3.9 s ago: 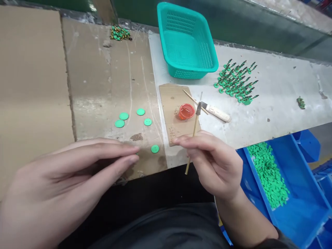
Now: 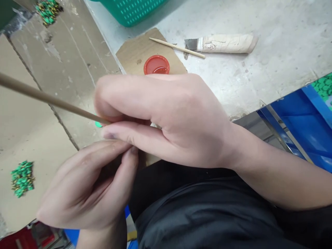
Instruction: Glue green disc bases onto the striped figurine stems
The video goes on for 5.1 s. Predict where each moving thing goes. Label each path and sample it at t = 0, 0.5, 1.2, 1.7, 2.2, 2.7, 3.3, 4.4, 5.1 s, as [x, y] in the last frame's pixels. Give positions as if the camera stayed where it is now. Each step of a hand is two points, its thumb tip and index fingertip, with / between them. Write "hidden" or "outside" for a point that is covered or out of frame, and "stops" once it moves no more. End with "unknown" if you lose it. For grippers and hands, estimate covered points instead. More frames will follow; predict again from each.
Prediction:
wooden glue applicator stick with dark taped tip: [47, 98] [44, 117] [40, 143] [42, 96] [37, 118] [34, 135] [61, 107] hidden [184, 122]
left hand: [138, 148]/[130, 145] [136, 144]/[131, 146] [136, 150]/[132, 142] [137, 146]/[130, 141] [137, 146]/[126, 140] [137, 148]/[131, 142] stops

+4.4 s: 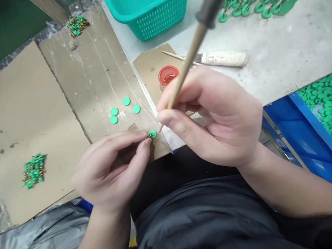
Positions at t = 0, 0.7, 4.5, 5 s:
wooden glue applicator stick with dark taped tip: [189, 61] [191, 117] [128, 112] [98, 100]
green disc base: [153, 134] [86, 222] hidden hidden
green and gold striped figurine stem: [149, 136] [68, 206] hidden hidden
right hand: [158, 114]/[160, 118] [175, 131]/[189, 137] [119, 120]/[116, 128] [117, 110]/[106, 119]

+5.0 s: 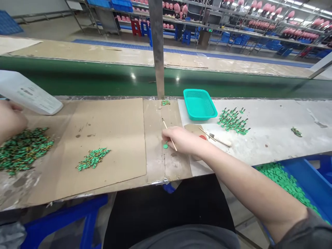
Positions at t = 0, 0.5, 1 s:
wooden glue applicator stick with dark taped tip: [169, 135] [204, 162] [195, 166]
green and gold striped figurine stem: hidden [148, 156] [174, 167]
right hand: [172, 142]/[168, 144] [188, 164]/[186, 165] [172, 173]/[178, 171]

